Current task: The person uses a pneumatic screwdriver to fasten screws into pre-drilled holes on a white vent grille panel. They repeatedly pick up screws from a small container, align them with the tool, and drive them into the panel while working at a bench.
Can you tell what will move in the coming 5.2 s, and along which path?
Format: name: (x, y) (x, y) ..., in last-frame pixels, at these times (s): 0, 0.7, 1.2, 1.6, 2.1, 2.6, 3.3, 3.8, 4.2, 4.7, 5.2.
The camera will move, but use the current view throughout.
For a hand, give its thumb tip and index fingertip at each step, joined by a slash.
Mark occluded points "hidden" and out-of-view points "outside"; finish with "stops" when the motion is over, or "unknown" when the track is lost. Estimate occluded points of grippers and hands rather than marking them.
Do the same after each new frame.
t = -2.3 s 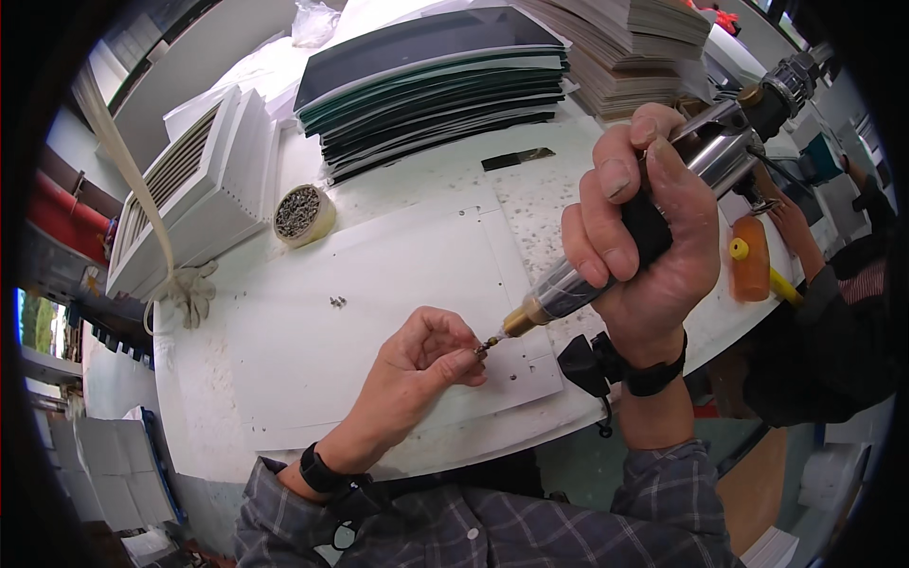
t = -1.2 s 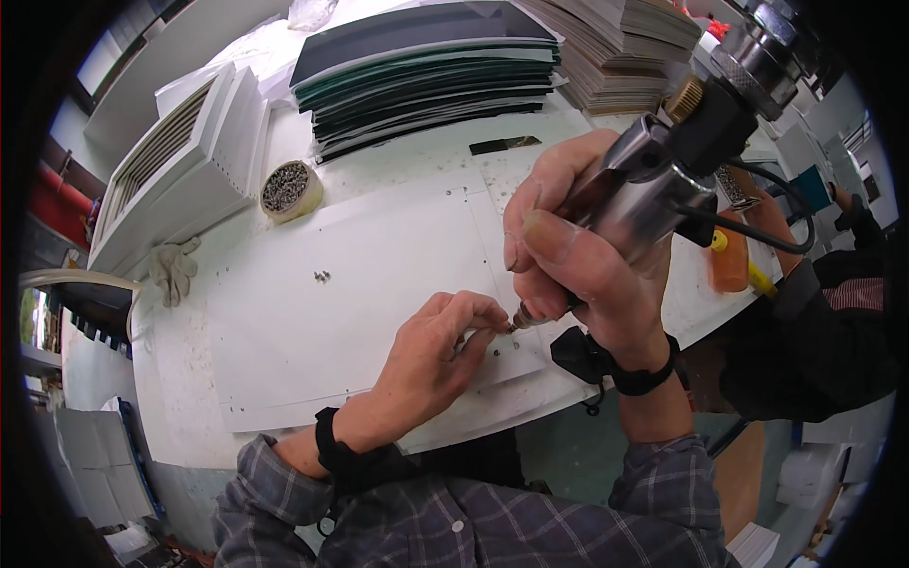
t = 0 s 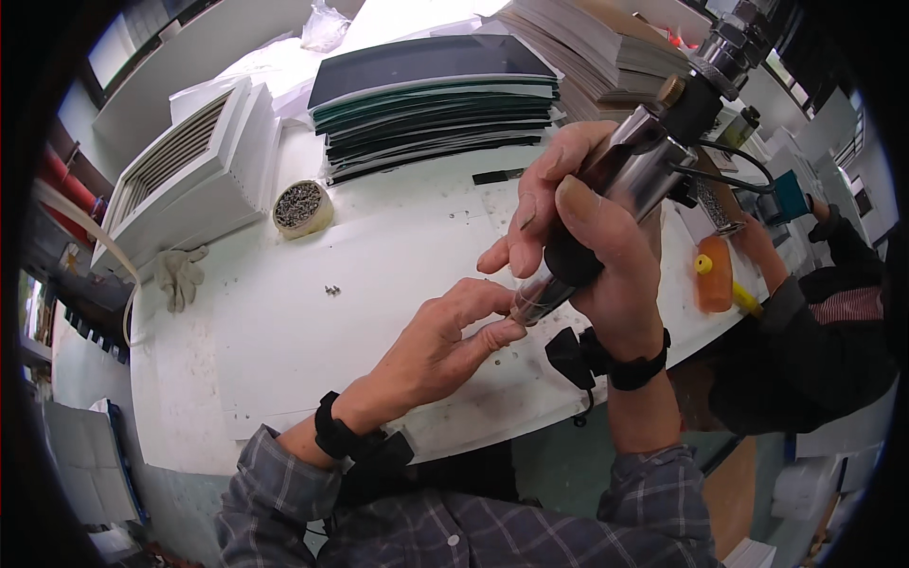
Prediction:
pneumatic screwdriver: (628, 182) (576, 197) (600, 186) (606, 191) (601, 191) (601, 188) (581, 153) (533, 149) (530, 152) (569, 176) (577, 173)
small metal screw: hidden (333, 291) (395, 304) (448, 314) (454, 311) (460, 307) (487, 280) stops
left hand: (516, 331)/(517, 312) (322, 299)/(327, 279) (352, 310)/(345, 300) (438, 301)/(432, 291) (440, 297)/(438, 286) (448, 295)/(447, 284) (471, 283)/(473, 268) (463, 279)/(472, 254) (454, 285)/(461, 260) (330, 302)/(333, 287) (334, 298)/(326, 286)
right hand: (569, 181)/(547, 165) (579, 142)/(558, 132) (611, 136)/(589, 124) (627, 136)/(602, 120) (624, 138)/(601, 124) (626, 135)/(600, 121) (517, 138)/(519, 121) (469, 156)/(481, 150) (465, 164)/(464, 152) (564, 138)/(540, 107) (556, 140)/(543, 123)

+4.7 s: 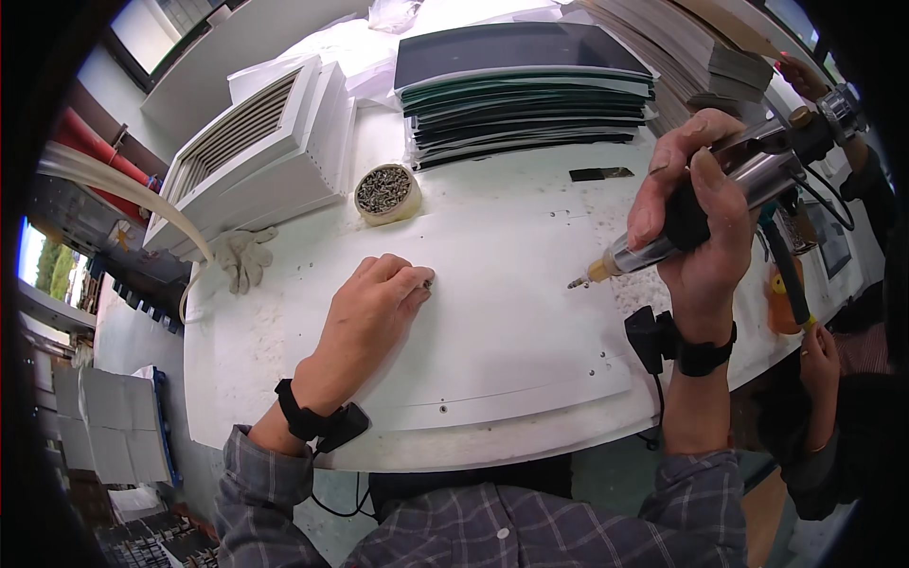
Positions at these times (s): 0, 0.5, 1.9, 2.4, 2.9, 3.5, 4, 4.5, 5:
pneumatic screwdriver: (713, 202) (714, 197) (717, 219) (717, 218) (686, 122) (645, 103) (619, 105) (691, 131) (649, 188)
small metal screw: (428, 284) hidden (532, 319) (536, 320) (580, 230) (578, 216) (587, 211) hidden hidden
small metal screw: hidden hidden (436, 292) (436, 292) (436, 292) (436, 292) (436, 292) (436, 292) (435, 335)
left hand: (421, 295)/(425, 280) (425, 291)/(418, 278) (527, 322)/(516, 304) (532, 323)/(524, 304) (561, 246)/(561, 229) (552, 231)/(559, 216) (549, 222)/(558, 202) (431, 281)/(441, 263) (432, 301)/(429, 295)
right hand: (713, 162)/(686, 122) (699, 160)/(681, 137) (743, 169)/(720, 146) (741, 169)/(718, 148) (646, 80)/(632, 76) (592, 79)/(587, 83) (561, 100)/(571, 118) (662, 85)/(638, 83) (646, 122)/(614, 113)

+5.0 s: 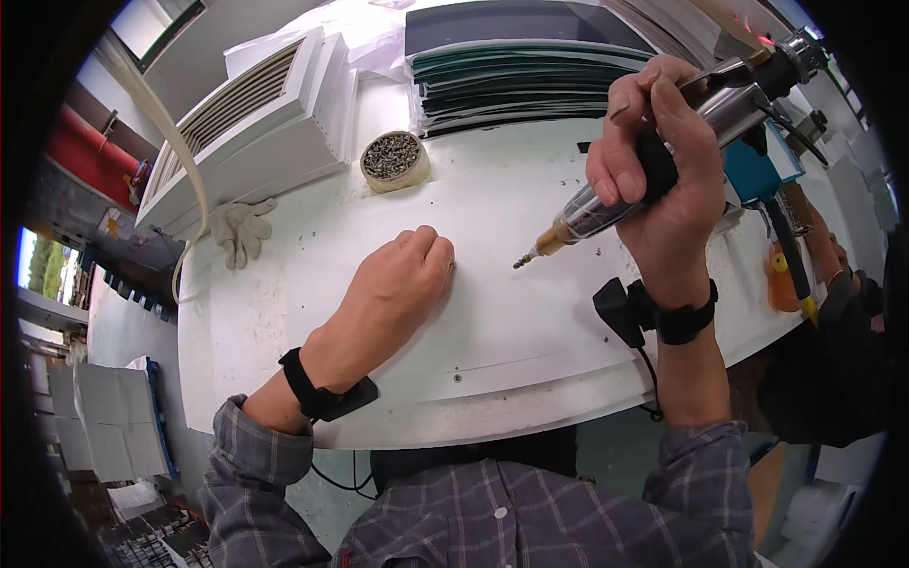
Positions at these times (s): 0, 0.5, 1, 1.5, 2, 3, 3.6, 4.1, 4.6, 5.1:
pneumatic screwdriver: (675, 149) (633, 219) (596, 255) (591, 264) (537, 272) (451, 274) (599, 110) (611, 114) (594, 135) (576, 121)
small metal screw: (448, 303) (450, 346) (450, 349) (453, 345) (452, 359) (451, 372) stops
small metal screw: hidden hidden hidden hidden hidden hidden hidden hidden (406, 257) (432, 274)
left hand: (440, 269)/(437, 262) (442, 349)/(426, 336) (435, 358)/(421, 343) (432, 361)/(420, 341) (445, 363)/(439, 349) (431, 357)/(435, 336) (385, 165)/(384, 158) (382, 157)/(377, 153) (400, 263)/(396, 255) (416, 272)/(416, 272)
right hand: (674, 87)/(641, 79) (652, 142)/(608, 161) (628, 170)/(573, 158) (622, 178)/(570, 164) (479, 221)/(466, 207) (362, 325)/(384, 301) (540, 65)/(519, 76) (564, 55)/(541, 68) (570, 71)/(555, 99) (564, 52)/(554, 69)

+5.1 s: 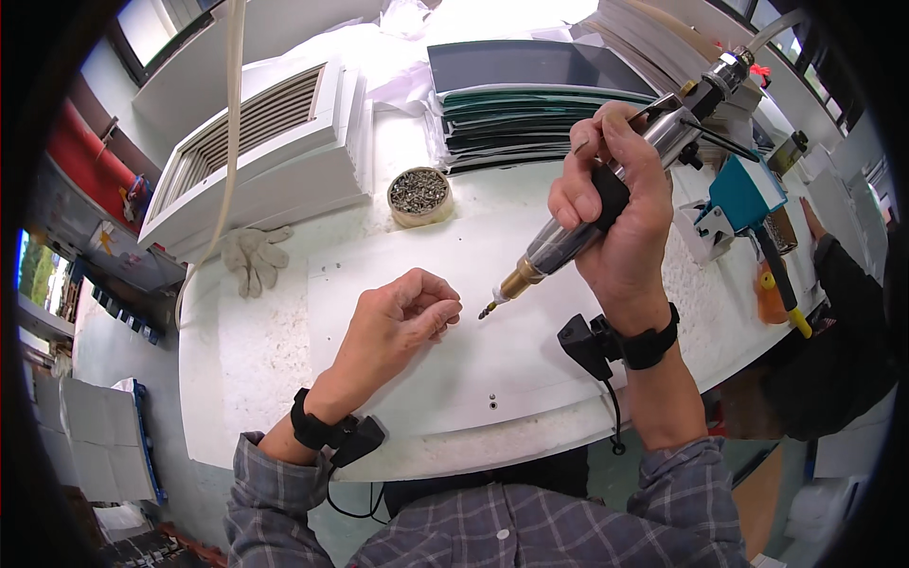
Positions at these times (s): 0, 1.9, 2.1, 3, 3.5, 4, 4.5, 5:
pneumatic screwdriver: (625, 177) (595, 179) (591, 177) (479, 102) (477, 117) (511, 100) (473, 161) (366, 221)
small metal screw: (459, 307) (463, 310) (463, 309) (459, 228) (458, 241) stops
small metal screw: hidden hidden hidden (443, 287) (443, 287) (410, 301) (378, 315) (366, 347)
left hand: (452, 306)/(450, 305) (450, 309)/(453, 298) (452, 311)/(451, 299) (450, 241)/(454, 225) (425, 269)/(435, 247) (440, 293)/(438, 285) (367, 313)/(365, 308) (341, 354)/(338, 340)
right hand: (621, 118)/(608, 130) (609, 110)/(585, 121) (610, 112)/(584, 122) (424, 89)/(430, 106) (421, 118)/(435, 134) (449, 73)/(454, 91) (441, 92)/(438, 125) (319, 139)/(336, 176)

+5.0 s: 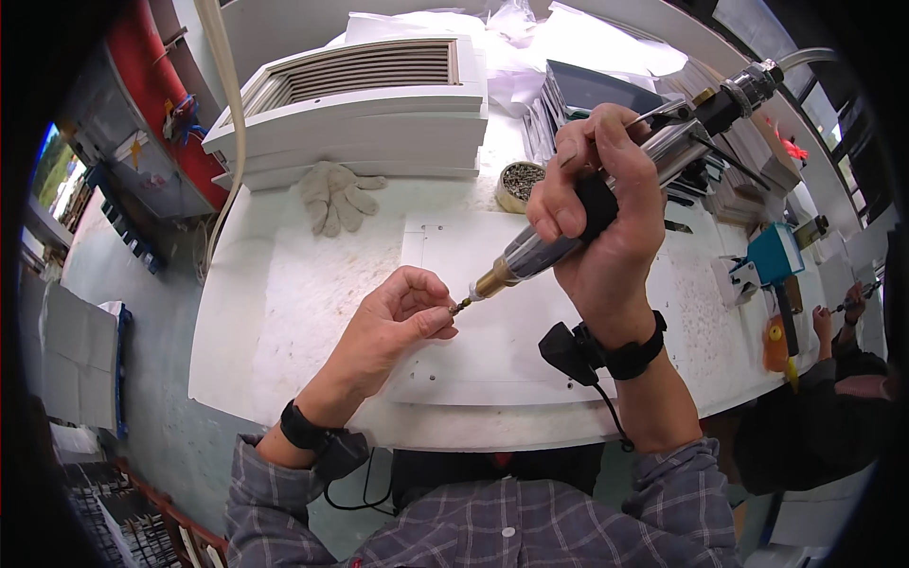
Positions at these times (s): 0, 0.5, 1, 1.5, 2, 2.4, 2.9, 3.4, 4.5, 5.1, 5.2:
pneumatic screwdriver: (622, 187) (594, 197) (550, 213) (463, 240) (419, 246) (397, 253) (660, 133) (698, 153) (592, 180) (573, 180) (575, 177)
small metal screw: (453, 311) (443, 321) (430, 328) (423, 349) (412, 366) stops
left hand: (447, 309)/(441, 296) (429, 325)/(427, 314) (411, 337)/(410, 326) (409, 362)/(411, 346) (390, 361)/(398, 337) (381, 349)/(388, 330) (494, 212)/(493, 196) (529, 182)/(526, 178) (405, 297)/(416, 301) (409, 297)/(425, 306) (409, 297)/(425, 307)
right hand: (620, 116)/(597, 144) (586, 118)/(565, 155) (533, 132)/(508, 174) (368, 252)/(384, 246) (339, 280)/(358, 279) (332, 297)/(351, 295) (629, 88)/(611, 107) (684, 115)/(667, 130) (588, 115)/(556, 138) (572, 115)/(537, 134) (572, 115)/(538, 135)

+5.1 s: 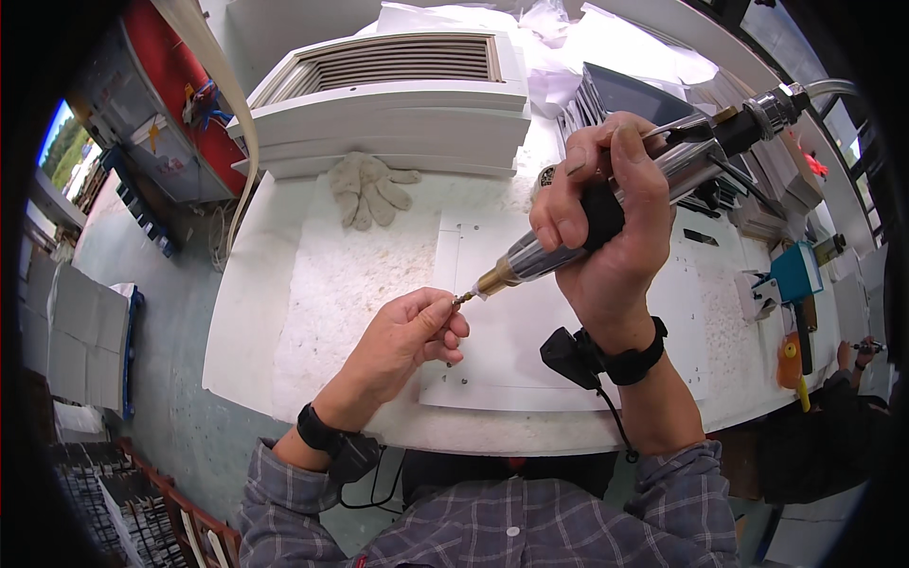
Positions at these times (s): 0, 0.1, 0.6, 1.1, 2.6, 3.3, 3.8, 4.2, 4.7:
pneumatic screwdriver: (633, 196) (635, 193) (622, 192) (542, 158) (726, 146) (745, 158) (741, 160) (739, 172) (703, 178)
small metal screw: hidden hidden hidden hidden hidden hidden hidden (529, 208) (511, 284)
left hand: (443, 297)/(458, 307) (443, 298)/(458, 308) (442, 298)/(456, 311) (447, 303)/(454, 293) (551, 201)/(547, 190) (569, 185)/(564, 181) (571, 188)/(568, 181) (522, 206)/(516, 203) (502, 282)/(499, 272)
right hand: (638, 131)/(600, 146) (638, 131)/(601, 146) (624, 127)/(587, 146) (471, 142)/(470, 161) (695, 105)/(676, 111) (734, 116)/(717, 122) (733, 119)/(714, 123) (743, 125)/(720, 131) (711, 124)/(683, 134)

